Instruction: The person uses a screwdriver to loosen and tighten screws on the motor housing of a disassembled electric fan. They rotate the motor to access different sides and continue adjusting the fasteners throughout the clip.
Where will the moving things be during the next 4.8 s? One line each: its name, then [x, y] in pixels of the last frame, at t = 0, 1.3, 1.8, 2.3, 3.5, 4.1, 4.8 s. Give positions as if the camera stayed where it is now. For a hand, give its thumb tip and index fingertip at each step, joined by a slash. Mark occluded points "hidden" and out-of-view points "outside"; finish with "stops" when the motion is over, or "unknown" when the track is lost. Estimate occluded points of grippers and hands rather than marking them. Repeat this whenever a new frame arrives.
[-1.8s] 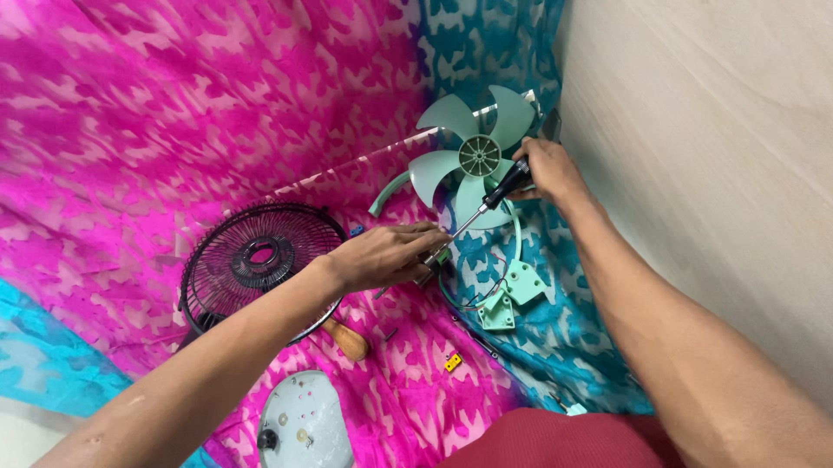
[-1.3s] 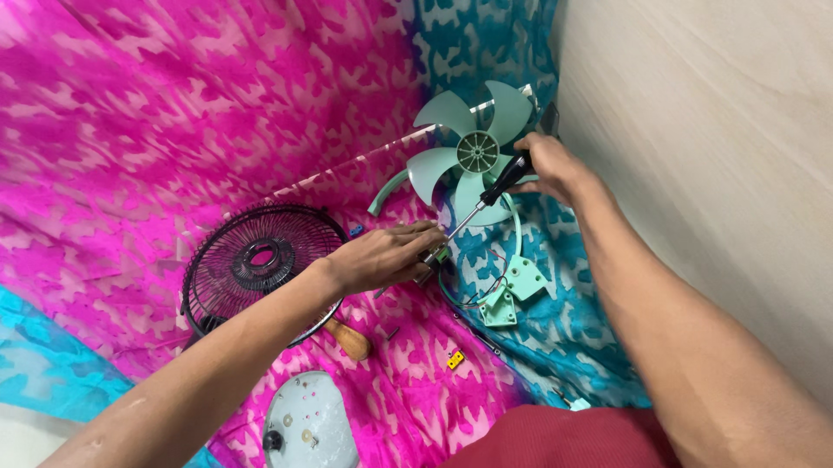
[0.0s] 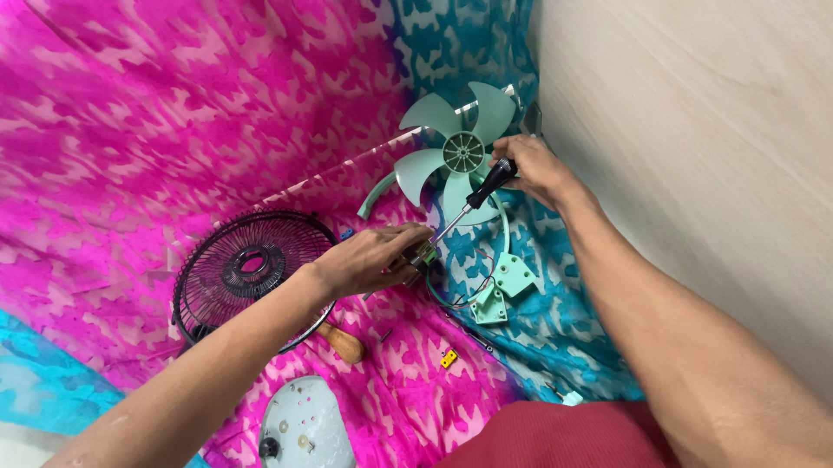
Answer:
black-handled screwdriver: [479, 196] [476, 202] [476, 207] [469, 209] [468, 208] [468, 210] [462, 209]
metal fan motor: [415, 255] [408, 245] [403, 244] [404, 247] [403, 254] [403, 250] [395, 240]
left hand: [410, 272]/[430, 228] [409, 272]/[405, 228] [398, 266]/[381, 248] [404, 275]/[385, 249] [397, 264]/[390, 243] [409, 272]/[385, 236] [359, 328]/[355, 318]
right hand: [506, 136]/[490, 145] [495, 157]/[499, 159] [496, 167]/[497, 171] [487, 168]/[486, 173] [506, 161]/[488, 168] [500, 167]/[491, 169] [496, 173]/[489, 170]

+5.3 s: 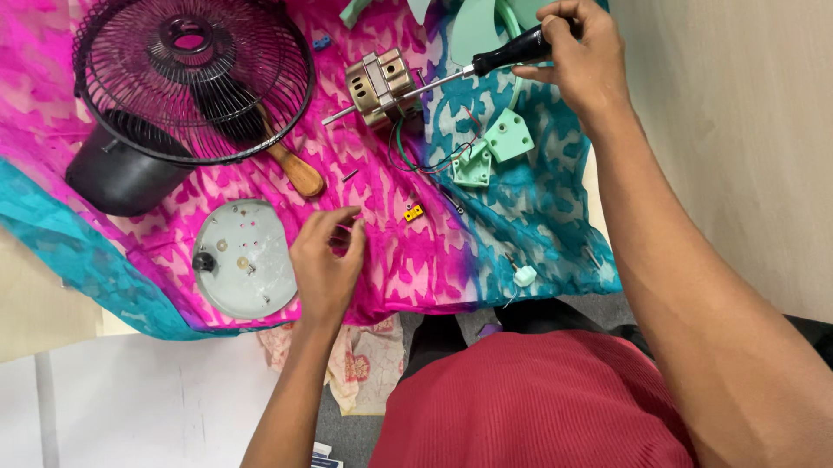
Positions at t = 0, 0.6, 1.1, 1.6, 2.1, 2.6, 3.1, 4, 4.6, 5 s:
black-handled screwdriver: [485, 62] [484, 67] [487, 65] [490, 67] [501, 70] [501, 74] [498, 69] [493, 71] [487, 79] [483, 81]
left hand: [359, 223]/[355, 208] [406, 218]/[413, 204] [410, 211]/[419, 193] [421, 213]/[420, 197] [371, 161]/[370, 157] [337, 112]/[338, 111] [362, 116]/[358, 113] [367, 118]/[362, 117] [355, 118]/[350, 115] [365, 125]/[360, 122]
right hand: [552, 23]/[543, 17] [549, 22]/[538, 15] [555, 27]/[543, 21] [552, 26]/[544, 20] [567, 32]/[557, 28] [559, 36]/[555, 30] [550, 36]/[553, 29] [540, 44]/[548, 33] [532, 55]/[543, 48] [528, 56]/[539, 49]

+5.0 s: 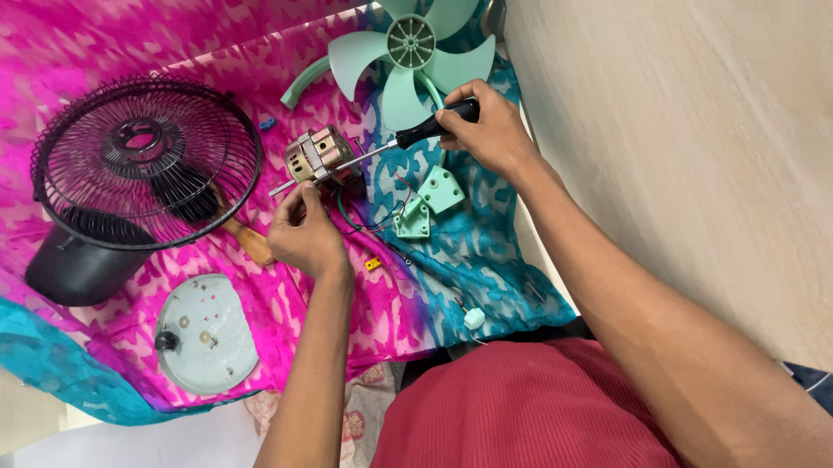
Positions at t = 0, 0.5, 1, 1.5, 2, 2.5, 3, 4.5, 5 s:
black-handled screwdriver: [407, 137] [413, 136] [417, 133] [417, 124] [421, 123] [420, 131] [416, 124] [417, 117] [413, 113]
left hand: [307, 186]/[303, 184] [308, 177]/[314, 178] [321, 177]/[314, 173] [331, 178]/[316, 175] [338, 172]/[320, 173] stops
right hand: [441, 114]/[451, 106] [447, 116]/[455, 108] [457, 109]/[461, 103] [470, 89]/[464, 82] [454, 86]/[469, 87] [463, 102]/[456, 107] [456, 82]/[467, 88] [459, 69]/[467, 67] [454, 56]/[453, 64]

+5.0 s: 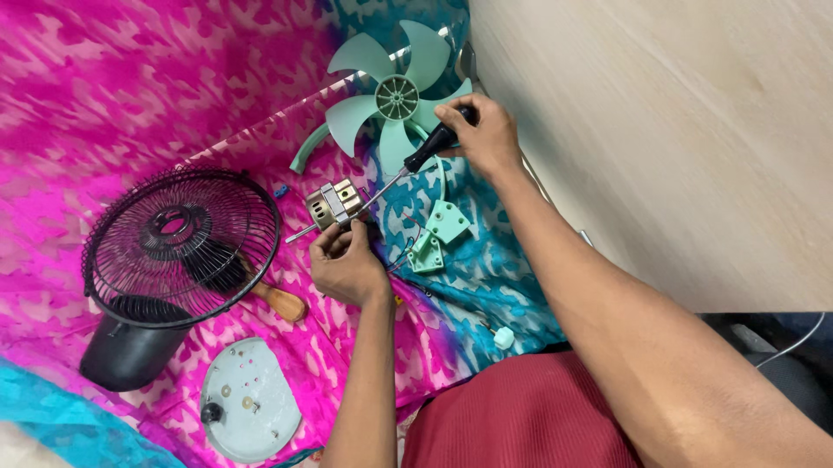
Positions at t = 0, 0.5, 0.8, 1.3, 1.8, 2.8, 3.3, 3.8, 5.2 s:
black-handled screwdriver: [415, 161] [420, 162] [424, 168] [430, 179] [426, 173] stops
left hand: [356, 221]/[342, 229] [356, 221]/[342, 227] [355, 223]/[343, 229] [357, 222]/[347, 233] [356, 222]/[347, 234] [356, 221]/[345, 230] [357, 222]/[346, 231] [357, 222]/[349, 234] [335, 221]/[331, 223]
right hand: [443, 108]/[444, 114] [453, 109]/[455, 122] [469, 113]/[455, 128] [474, 131]/[453, 140] [462, 119]/[455, 130] [465, 123]/[456, 117] [455, 124]/[450, 120] [463, 134]/[450, 124] [461, 119]/[457, 144]

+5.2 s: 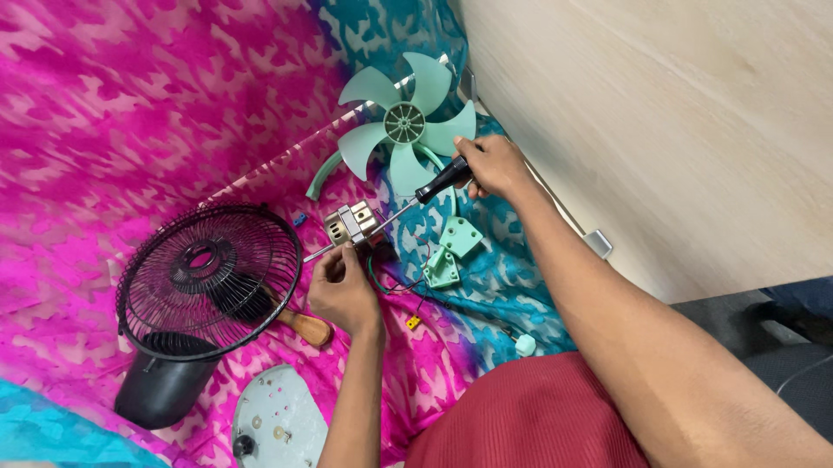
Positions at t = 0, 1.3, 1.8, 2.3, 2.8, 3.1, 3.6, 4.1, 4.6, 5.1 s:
right hand: [459, 138]/[458, 162] [459, 145]/[457, 165] [455, 143]/[454, 165] [455, 142]/[453, 162] [453, 139]/[452, 161] [451, 142]/[450, 162] [461, 138]/[456, 145] [461, 146]/[453, 176] stops

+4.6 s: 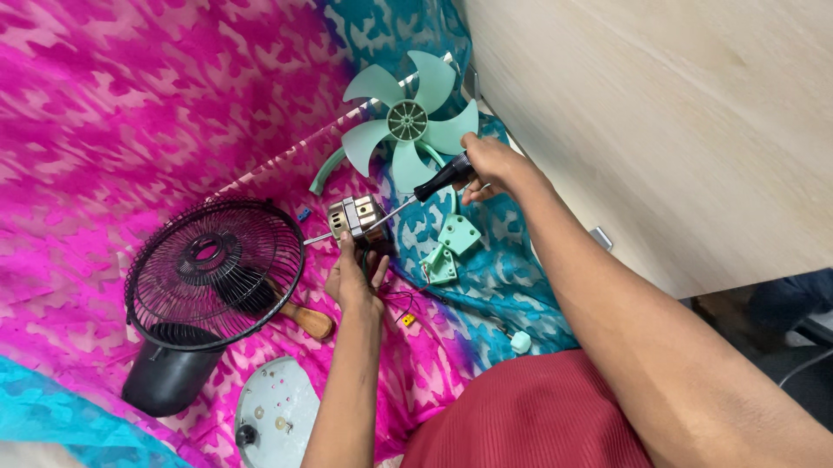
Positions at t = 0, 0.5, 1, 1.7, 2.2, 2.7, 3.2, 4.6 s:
right hand: [467, 142]/[459, 172] [468, 138]/[460, 173] [469, 138]/[461, 174] [470, 126]/[463, 175] stops

